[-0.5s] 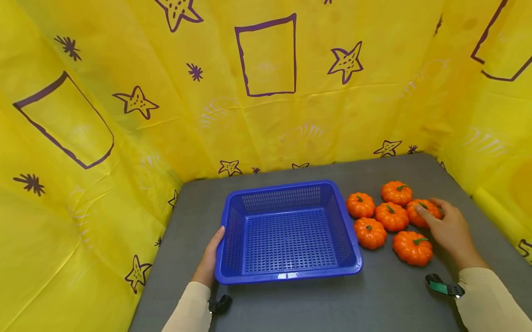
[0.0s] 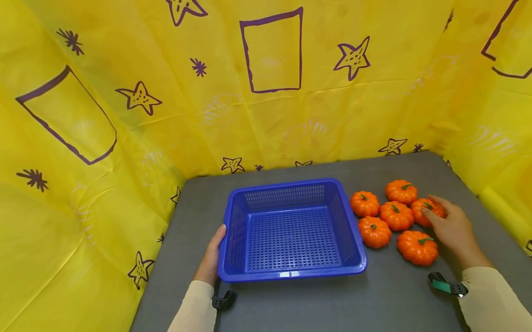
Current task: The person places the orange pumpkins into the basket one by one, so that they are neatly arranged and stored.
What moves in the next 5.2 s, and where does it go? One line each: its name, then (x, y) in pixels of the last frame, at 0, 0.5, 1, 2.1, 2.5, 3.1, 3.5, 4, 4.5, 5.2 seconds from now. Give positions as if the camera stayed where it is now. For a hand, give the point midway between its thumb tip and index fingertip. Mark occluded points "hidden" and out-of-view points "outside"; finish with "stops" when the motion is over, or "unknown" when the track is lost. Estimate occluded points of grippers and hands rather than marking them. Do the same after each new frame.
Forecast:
small orange pumpkin: (427, 212) (430, 211) (424, 198) (362, 194) (338, 195) (308, 195) (289, 198) (274, 199) (266, 197) (258, 200)
right hand: (429, 202) (432, 200) (426, 187) (359, 186) (334, 188) (301, 190) (282, 193) (266, 193) (257, 190) (250, 193)

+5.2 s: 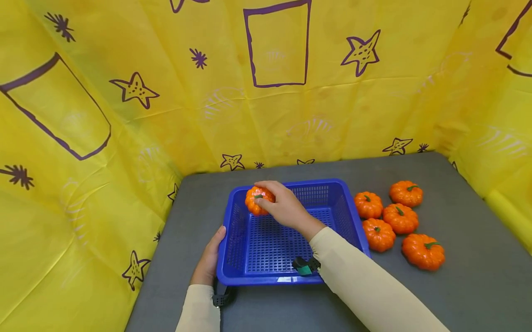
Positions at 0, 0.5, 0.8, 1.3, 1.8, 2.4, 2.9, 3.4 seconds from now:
small orange pumpkin: (259, 200) (256, 210) (255, 214) (255, 217) stops
right hand: (251, 193) (247, 203) (246, 207) (245, 212) (245, 210) (247, 208) (249, 203) (252, 194)

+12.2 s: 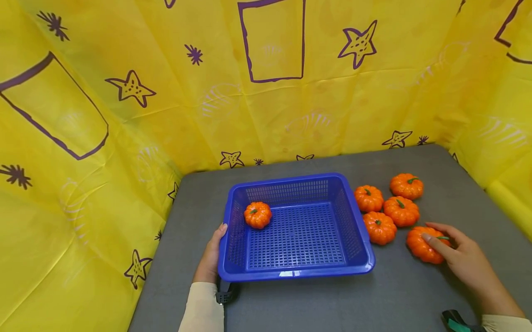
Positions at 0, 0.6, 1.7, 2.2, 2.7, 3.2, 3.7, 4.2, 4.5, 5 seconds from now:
small orange pumpkin: (427, 244) (429, 240) (419, 229) (406, 225) (388, 227) (371, 229) (353, 230) (334, 228) (326, 228) (310, 230)
right hand: (426, 233) (427, 228) (418, 216) (404, 214) (385, 217) (364, 220) (345, 220) (325, 220) (316, 221) (298, 224)

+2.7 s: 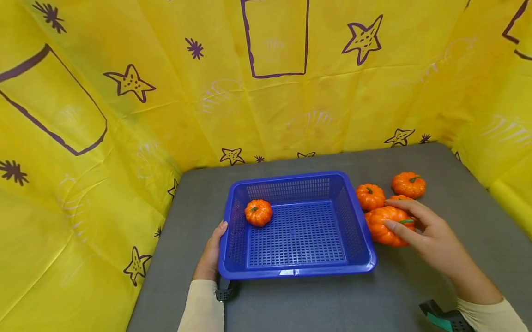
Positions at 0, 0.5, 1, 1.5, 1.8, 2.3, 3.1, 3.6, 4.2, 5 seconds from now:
small orange pumpkin: (391, 226) (373, 228) (355, 229) (337, 227) (328, 227) (312, 229) (278, 244) (264, 246) (252, 242) (251, 253)
right hand: (387, 216) (367, 219) (347, 219) (327, 219) (318, 220) (300, 222) (264, 238) (250, 239) (240, 237) (240, 248)

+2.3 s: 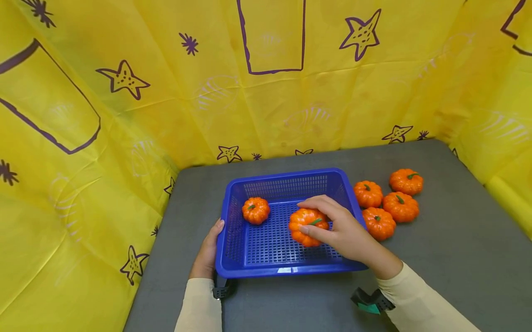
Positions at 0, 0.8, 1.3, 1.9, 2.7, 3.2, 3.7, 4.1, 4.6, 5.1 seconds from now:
small orange pumpkin: (309, 227) (275, 242) (262, 244) (249, 241) (248, 251) (248, 251) (250, 251) (251, 250) stops
right hand: (297, 220) (261, 236) (247, 238) (237, 236) (237, 246) (239, 246) (241, 246) (241, 246) (239, 241) (239, 239)

